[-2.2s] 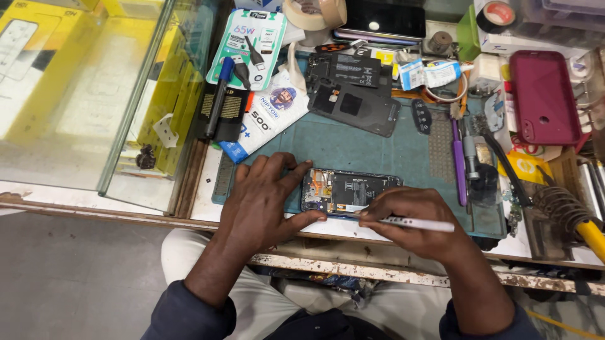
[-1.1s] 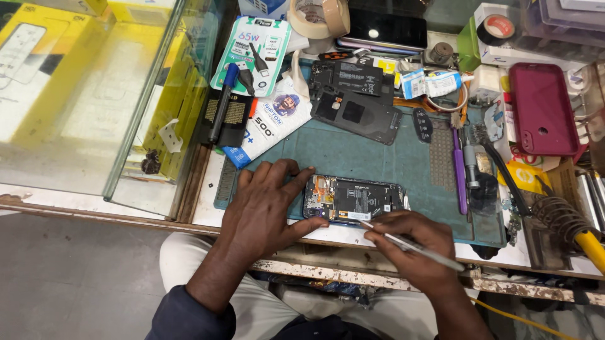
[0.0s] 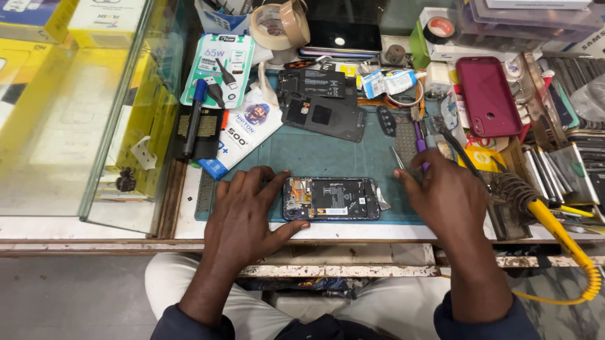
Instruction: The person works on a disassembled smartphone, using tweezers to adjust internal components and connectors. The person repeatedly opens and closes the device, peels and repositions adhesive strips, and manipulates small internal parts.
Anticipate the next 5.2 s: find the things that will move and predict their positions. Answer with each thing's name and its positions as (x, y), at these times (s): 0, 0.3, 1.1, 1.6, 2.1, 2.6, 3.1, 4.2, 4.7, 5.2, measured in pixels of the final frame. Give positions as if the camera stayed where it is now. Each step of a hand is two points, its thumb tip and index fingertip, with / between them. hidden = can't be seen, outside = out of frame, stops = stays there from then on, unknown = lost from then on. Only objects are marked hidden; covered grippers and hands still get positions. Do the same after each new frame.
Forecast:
metal tweezers: (405, 172) (371, 165) stops
small shiny metal pry blade: (382, 199) (381, 197) (375, 193) (375, 208) (371, 205) (369, 207) hidden (361, 190) stops
left hand: (307, 224)/(285, 171) (306, 227)/(281, 174) (318, 229)/(275, 195) (325, 234)/(279, 194) stops
right hand: (395, 173)/(416, 170) (381, 202)/(391, 191) (376, 199)/(369, 187) (356, 211)/(358, 210) (357, 211)/(359, 208) (356, 213)/(355, 206) (352, 205)/(354, 204) (349, 204)/(354, 204) (365, 209)/(342, 198) (350, 204)/(349, 205)

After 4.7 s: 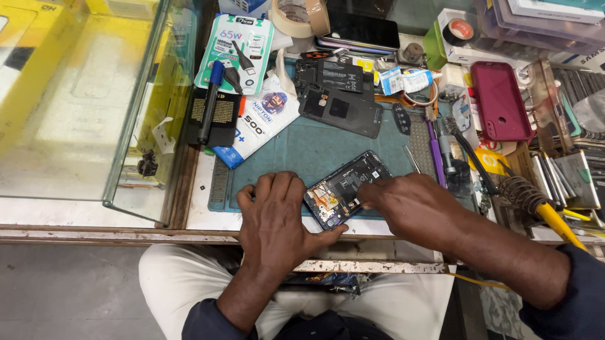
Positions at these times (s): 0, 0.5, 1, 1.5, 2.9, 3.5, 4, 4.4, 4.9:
left hand: (344, 229)/(300, 192) (344, 228)/(300, 192) (344, 229)/(303, 192) (344, 228)/(302, 192) (345, 231)/(302, 192) (348, 230)/(302, 192) (348, 230)/(302, 194) (348, 230)/(303, 194) (354, 237)/(344, 193)
right hand: (385, 208)/(362, 195) (369, 202)/(368, 203) (371, 202)/(370, 203) (366, 204)/(361, 197) (374, 205)/(372, 197) (371, 203)/(374, 189) (366, 205)/(382, 209) (369, 205)/(379, 214) (370, 204)/(379, 215)

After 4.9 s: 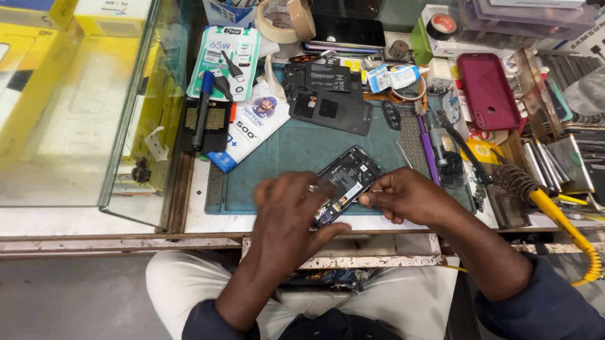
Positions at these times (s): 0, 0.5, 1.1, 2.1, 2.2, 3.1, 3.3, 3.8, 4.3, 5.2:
small shiny metal pry blade: (374, 191) (374, 192) (375, 191) (379, 194) (386, 193) (406, 177) stops
left hand: (345, 232)/(332, 190) (348, 211)/(347, 201) (348, 211)/(349, 202) (348, 213)/(349, 204) (348, 213)/(349, 202) (349, 212)/(350, 203) (349, 215)/(347, 204) (331, 232)/(312, 177) (328, 233)/(306, 181) (328, 233)/(305, 180)
right hand: (362, 200)/(372, 210) (360, 198)/(374, 212) (362, 197)/(368, 210) (364, 201)/(375, 212) (370, 199)/(379, 203) (360, 208)/(360, 199) (357, 210)/(356, 202) stops

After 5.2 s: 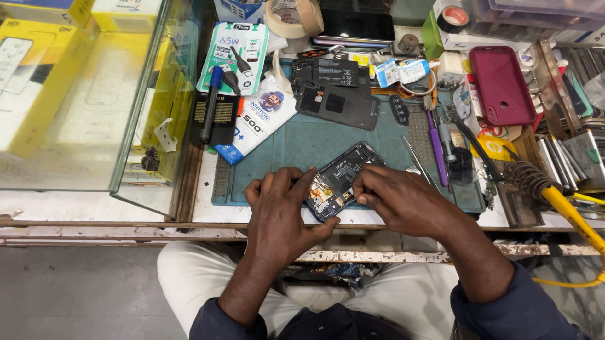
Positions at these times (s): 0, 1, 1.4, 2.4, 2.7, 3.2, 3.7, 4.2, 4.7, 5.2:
opened smartphone: (347, 182) (342, 180) (342, 182) (343, 166) stops
small phone button with flex cable: hidden (362, 187) (362, 189) (353, 185) (358, 184) (352, 188) (355, 188) (355, 189) (354, 206) (356, 203)
left hand: (334, 224)/(312, 171) (333, 225)/(307, 169) (328, 226)/(308, 167) (338, 191)/(337, 180) (349, 187)/(348, 186) (340, 180)/(347, 187) (342, 184)/(347, 184) (351, 193)/(352, 187) (347, 195)/(354, 192) (348, 196)/(356, 191)
right hand: (361, 200)/(364, 193) (374, 195)/(371, 188) (371, 191)/(377, 185) (365, 182)/(364, 184) (365, 186)/(364, 187) (360, 193)/(360, 192) (369, 188)/(363, 190) (364, 193)/(362, 193) (360, 205)/(365, 200) (362, 209)/(375, 202)

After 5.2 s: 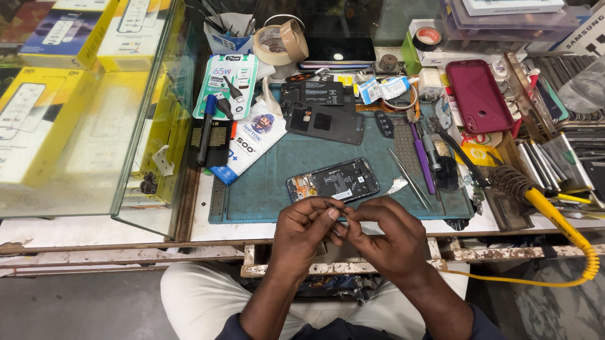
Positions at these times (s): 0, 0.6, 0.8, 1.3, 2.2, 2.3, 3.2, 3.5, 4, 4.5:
small phone button with flex cable: (341, 217) (345, 223) (343, 221) (341, 221) (337, 220) (337, 219) (337, 220) (337, 222) (337, 225) (331, 228)
left hand: (334, 211)/(342, 206) (338, 216)/(344, 210) (335, 213)/(344, 211) (331, 209)/(337, 206) (323, 205)/(332, 207) (324, 206)/(331, 204) (325, 209)/(330, 207) (325, 210)/(327, 207) (321, 212)/(321, 210) (323, 214)/(323, 213)
right hand: (346, 222)/(357, 215) (350, 224)/(358, 217) (351, 224)/(360, 217) (347, 226)/(358, 219) (350, 225)/(353, 217) (349, 225)/(352, 217) (348, 227)/(354, 218) (345, 231)/(354, 223) (344, 234)/(350, 228) (336, 238)/(342, 228)

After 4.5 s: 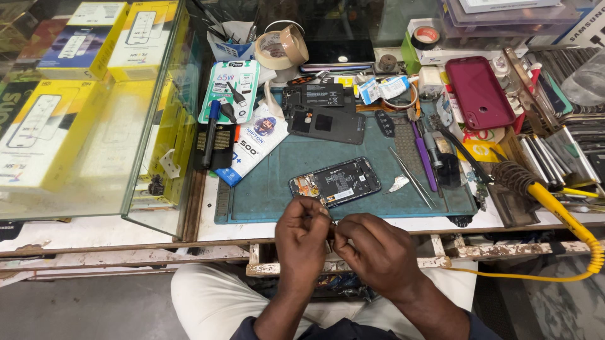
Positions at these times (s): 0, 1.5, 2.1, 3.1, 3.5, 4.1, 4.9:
small phone button with flex cable: (332, 226) (342, 233) (340, 237) (343, 230) stops
left hand: (324, 212)/(324, 211) (330, 233)/(333, 226) (326, 235)/(332, 229) (333, 233)/(336, 227) (326, 234)/(334, 228) (334, 233)/(338, 229) (333, 229)/(340, 226)
right hand: (336, 236)/(342, 226) (346, 245)/(354, 238) (346, 247)/(353, 238) (357, 233)/(355, 231) (352, 239)/(353, 233) (353, 236)/(353, 231) (355, 225)/(352, 224)

